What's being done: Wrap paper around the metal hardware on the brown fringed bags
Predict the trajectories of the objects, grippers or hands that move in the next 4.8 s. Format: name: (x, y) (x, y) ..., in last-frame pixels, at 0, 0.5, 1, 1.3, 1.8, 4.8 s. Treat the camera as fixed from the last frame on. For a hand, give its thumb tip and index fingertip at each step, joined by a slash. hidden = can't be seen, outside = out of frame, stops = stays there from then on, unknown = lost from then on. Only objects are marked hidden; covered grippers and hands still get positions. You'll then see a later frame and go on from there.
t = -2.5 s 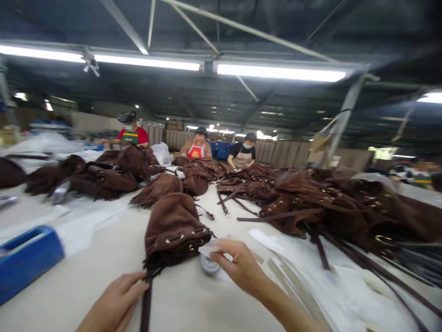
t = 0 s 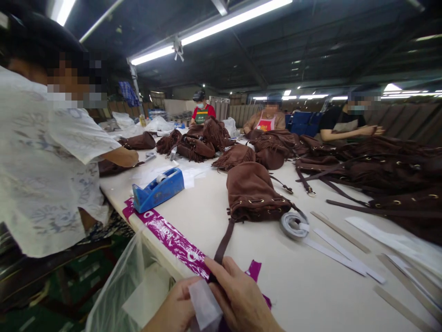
translucent white paper sleeve: (205, 305) (191, 302) (178, 299) (198, 283) (205, 292) hidden
left hand: (219, 299)/(217, 301) (206, 314)/(208, 330) (186, 291)/(184, 295) (193, 291)/(187, 295) (210, 273)/(209, 290) unknown
right hand: (216, 285)/(205, 261) (199, 274)/(204, 296) (223, 263)/(224, 262) (206, 293)/(207, 261) (211, 287)/(209, 265) (223, 256)/(221, 260)

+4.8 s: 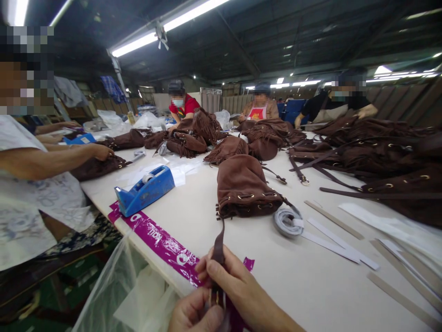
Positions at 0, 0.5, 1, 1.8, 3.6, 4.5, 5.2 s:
translucent white paper sleeve: hidden hidden (214, 313) (211, 306) (213, 279) (216, 252) (214, 234)
right hand: (207, 263)/(206, 266) (208, 280)/(211, 274) (212, 275)/(214, 264) (220, 288)/(223, 276) (217, 269)/(224, 276) (226, 239)/(227, 240) (226, 206)/(223, 210)

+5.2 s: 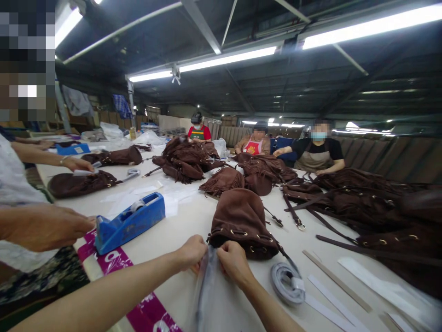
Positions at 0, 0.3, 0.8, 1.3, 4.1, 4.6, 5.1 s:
brown fringed drawstring bag: (240, 224) (241, 221) (243, 218) (244, 214) (268, 232) (266, 237) (262, 238)
translucent white paper sleeve: (204, 288) (201, 284) (199, 272) (188, 259) outside outside (302, 293)
left hand: (206, 251)/(209, 253) (209, 237)/(207, 244) (207, 247)/(206, 245) (205, 238)/(204, 238) (288, 282)/(289, 299) (297, 297)/(297, 311) (320, 299)/(314, 324)
right hand: (221, 250)/(218, 255) (219, 237)/(215, 242) (222, 231)/(217, 237) (240, 226)/(233, 213) outside unknown

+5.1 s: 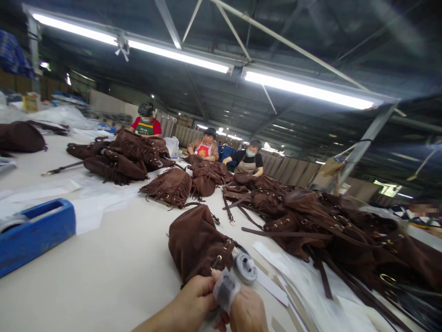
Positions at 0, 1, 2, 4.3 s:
brown fringed drawstring bag: (198, 244) (200, 250) (201, 249) (207, 238)
translucent white paper sleeve: (226, 290) (231, 320) hidden (232, 298)
tan cardboard strip: (278, 325) (278, 325) (278, 325) outside
left hand: (237, 294)/(232, 319) (224, 320)/(229, 322) outside/(239, 293) (234, 302)/(221, 312)
right hand: (219, 303)/(210, 285) (236, 331)/(215, 315) (240, 330)/outside outside

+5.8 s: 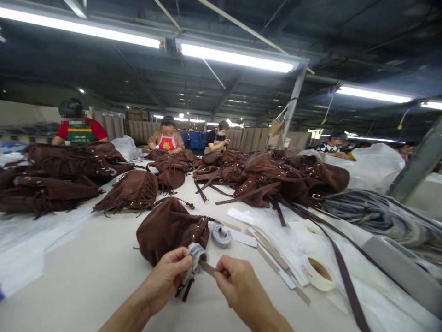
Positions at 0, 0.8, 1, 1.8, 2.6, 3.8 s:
translucent white paper sleeve: (195, 258) (209, 262) (205, 258) (203, 258) (206, 253) (204, 264)
tan cardboard strip: (213, 271) (223, 281) (214, 278) (204, 269) (211, 269) (202, 276)
left hand: (197, 257)/(194, 263) (206, 274)/(206, 277) (205, 269)/(203, 274) (208, 262)/(205, 273) (205, 264)/(197, 248) (205, 266)/(197, 272)
right hand: (219, 274)/(218, 282) (207, 260)/(217, 263) (211, 265)/(212, 253) (204, 263)/(205, 237) (211, 252)/(210, 234) (215, 279)/(197, 280)

